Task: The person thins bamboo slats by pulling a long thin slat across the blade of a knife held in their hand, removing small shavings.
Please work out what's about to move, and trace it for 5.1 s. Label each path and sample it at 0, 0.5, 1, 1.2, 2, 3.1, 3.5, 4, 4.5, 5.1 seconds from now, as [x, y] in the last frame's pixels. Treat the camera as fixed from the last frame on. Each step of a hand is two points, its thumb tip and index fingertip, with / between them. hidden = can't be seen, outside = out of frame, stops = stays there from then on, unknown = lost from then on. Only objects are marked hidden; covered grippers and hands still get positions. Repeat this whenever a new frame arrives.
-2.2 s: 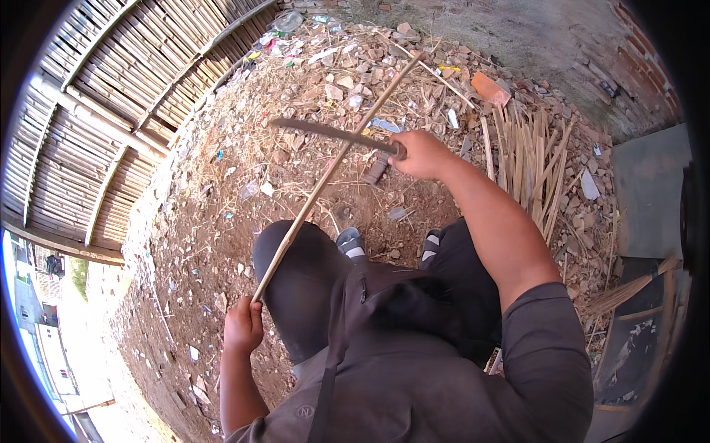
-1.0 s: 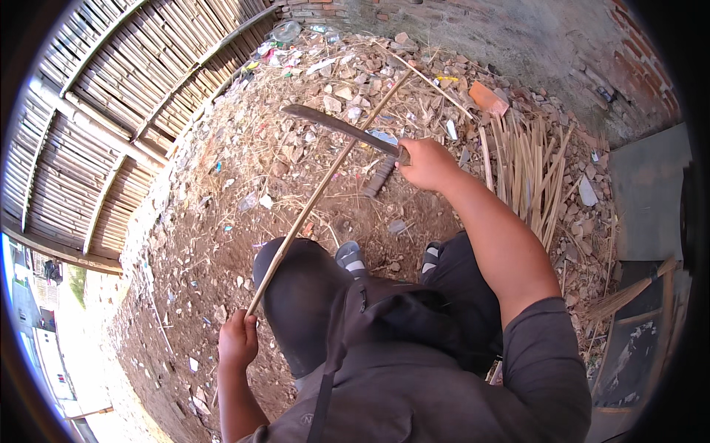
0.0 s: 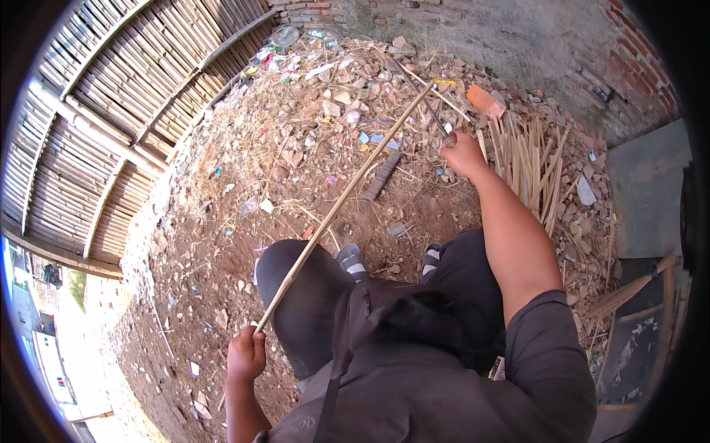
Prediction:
long thin bamboo slat: [328, 220] [331, 207] [318, 202] [332, 211] [323, 217] [329, 220] [332, 223] [325, 223] [321, 219] [327, 219]
dark machete knife: [427, 105] [459, 96] [323, 216] [351, 151] [323, 231] [358, 160] [339, 198] [332, 191] [320, 203] [353, 155]
left hand: [260, 333]/[257, 335] [270, 326]/[272, 337] [285, 321]/[270, 322] [286, 322]/[273, 324] [284, 320]/[271, 325] [289, 321]/[274, 323] [287, 320]/[271, 320] [284, 321]/[272, 323] [284, 319]/[271, 321] [286, 316]/[272, 315]
right hand: [440, 150]/[447, 141] [444, 133]/[453, 132] [377, 210]/[372, 194] [382, 193]/[386, 179] [377, 225]/[372, 210] [390, 205]/[389, 187] [387, 220]/[385, 202] [382, 220]/[382, 207] [372, 232]/[368, 216] [388, 203]/[386, 186]

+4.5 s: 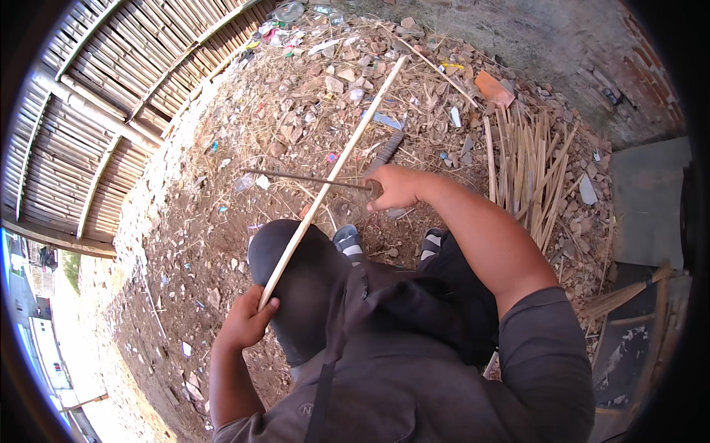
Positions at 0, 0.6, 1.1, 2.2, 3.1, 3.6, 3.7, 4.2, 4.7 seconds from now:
dark machete knife: [319, 181] [356, 132] [367, 119] [325, 206] [317, 206] [319, 208] [311, 222] [315, 226] [330, 163]
right hand: [373, 214]/[369, 197] [391, 184]/[390, 167] [390, 174]/[396, 162] [384, 208]/[383, 194] [378, 208]/[377, 192] [380, 208]/[377, 192] [376, 213]/[372, 197] [374, 222]/[367, 206] [382, 199]/[379, 181]

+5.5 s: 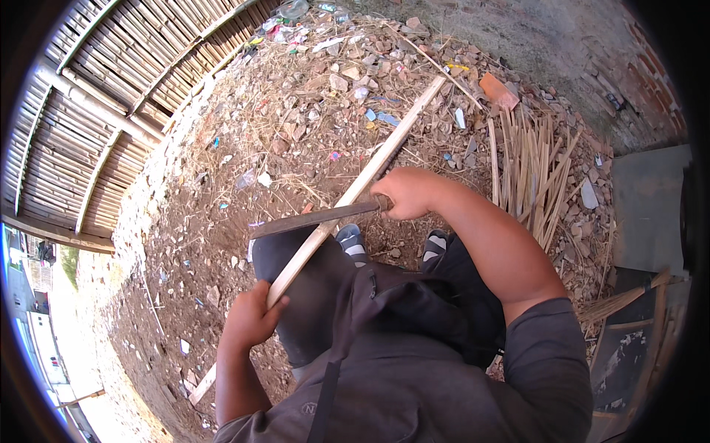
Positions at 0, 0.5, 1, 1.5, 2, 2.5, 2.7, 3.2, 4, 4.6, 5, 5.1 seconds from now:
long thin bamboo slat: [344, 204] [340, 198] [336, 193] [333, 191] [332, 188] [330, 189] [319, 181] [329, 189] [332, 194] [338, 196] stops
dark machete knife: [327, 215] [328, 218] [338, 170] [357, 137] [356, 138] [331, 184] [313, 201] [310, 222] [318, 214] [356, 141] [348, 153] [375, 118]
right hand: [390, 213]/[389, 197] [388, 213]/[385, 197] [391, 201]/[389, 185] [395, 194]/[399, 183] [394, 190]/[394, 178] [385, 212]/[383, 202] [373, 212]/[369, 191] [375, 213]/[370, 195] [377, 219]/[376, 198] [397, 193]/[393, 177] [393, 200]/[393, 185] [401, 176]/[403, 164]

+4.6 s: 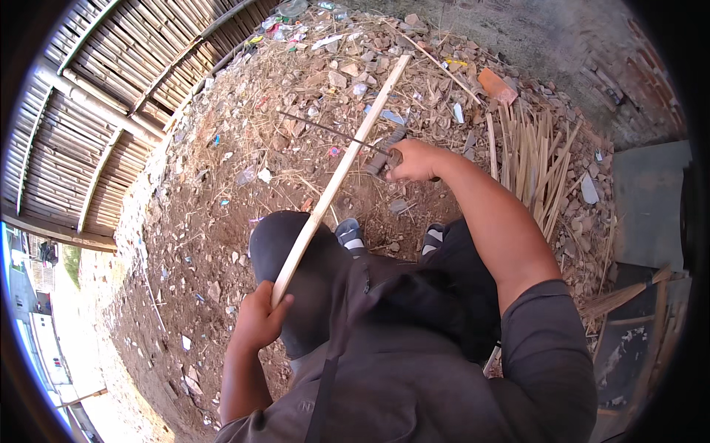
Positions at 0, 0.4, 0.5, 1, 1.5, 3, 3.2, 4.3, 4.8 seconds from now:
long thin bamboo slat: [331, 192] [334, 193] [335, 195] [332, 190] [321, 181] [328, 190] [328, 192] [327, 195] [323, 189]
dark machete knife: [347, 137] [339, 150] [364, 114] [355, 125] [319, 173] [310, 214] [362, 119] [313, 216] [325, 168]
right hand: [389, 188]/[385, 172] [385, 194]/[385, 179] [392, 170]/[394, 158] [395, 171]/[394, 151] [375, 197]/[374, 181] [377, 205]/[368, 187] [396, 176]/[390, 163] [378, 205]/[373, 188] [376, 203]/[372, 189]

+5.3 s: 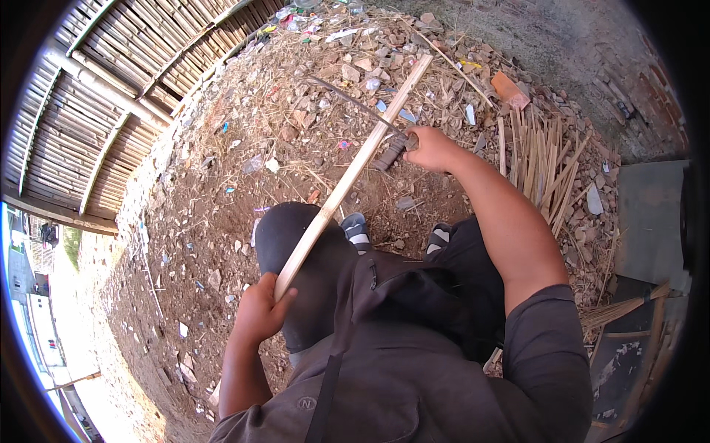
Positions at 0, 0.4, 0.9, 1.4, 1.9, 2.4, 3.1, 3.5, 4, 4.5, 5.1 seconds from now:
long thin bamboo slat: [344, 186] [336, 180] [337, 185] [340, 185] [330, 177] [341, 186] [336, 186] [340, 191] [344, 189] [353, 155] [347, 123]
dark machete knife: [369, 110] [345, 139] [357, 135] [356, 126] [335, 147] [324, 184] [360, 120] [370, 111] [386, 104] [339, 151] [372, 104]
left hand: [293, 291]/[276, 292] [291, 290]/[275, 293] [291, 290]/[276, 292] [290, 293]/[273, 294] [285, 289]/[275, 292] [289, 291]/[273, 293] [292, 288]/[276, 292] [293, 292]/[275, 294] [292, 292]/[275, 294] [304, 246]/[286, 243] [305, 236]/[290, 229]
right hand: [406, 157]/[402, 147] [394, 179]/[388, 164] [401, 173]/[395, 161] [400, 165]/[396, 154] [396, 174]/[393, 164] [392, 189]/[385, 175] [401, 171]/[398, 158] [400, 165]/[399, 147] [405, 160]/[406, 145] [403, 170]/[400, 157] [411, 155]/[410, 143]

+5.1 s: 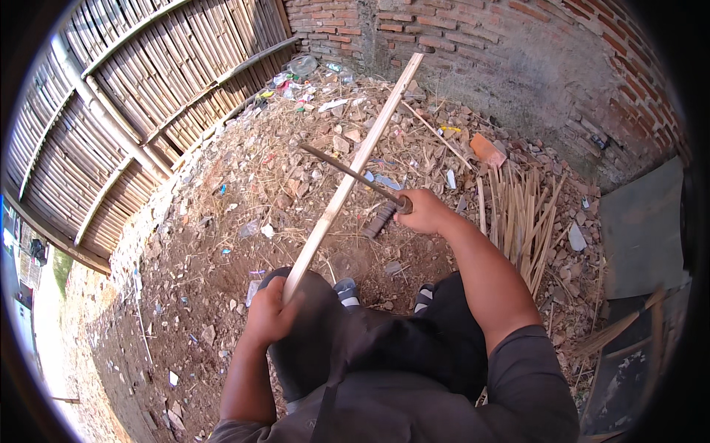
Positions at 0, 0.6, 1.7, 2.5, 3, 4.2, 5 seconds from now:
long thin bamboo slat: [339, 197] [344, 196] [342, 191] [340, 192] [348, 193] [358, 200] [336, 250]
dark machete knife: [362, 179] [329, 217] [315, 220] [328, 209] [326, 210] [358, 177] [334, 245]
left hand: [302, 296]/[289, 290] [301, 299]/[288, 294] [296, 300]/[288, 292] [298, 299]/[288, 291] [298, 301]/[290, 291] [299, 302]/[290, 292] [285, 364]/[268, 359]
right hand: [395, 224]/[395, 213] [385, 235]/[386, 225] [379, 228]/[375, 220] [386, 225]/[380, 212] [384, 226]/[380, 214] [401, 217]/[395, 209] [389, 249]/[386, 234]

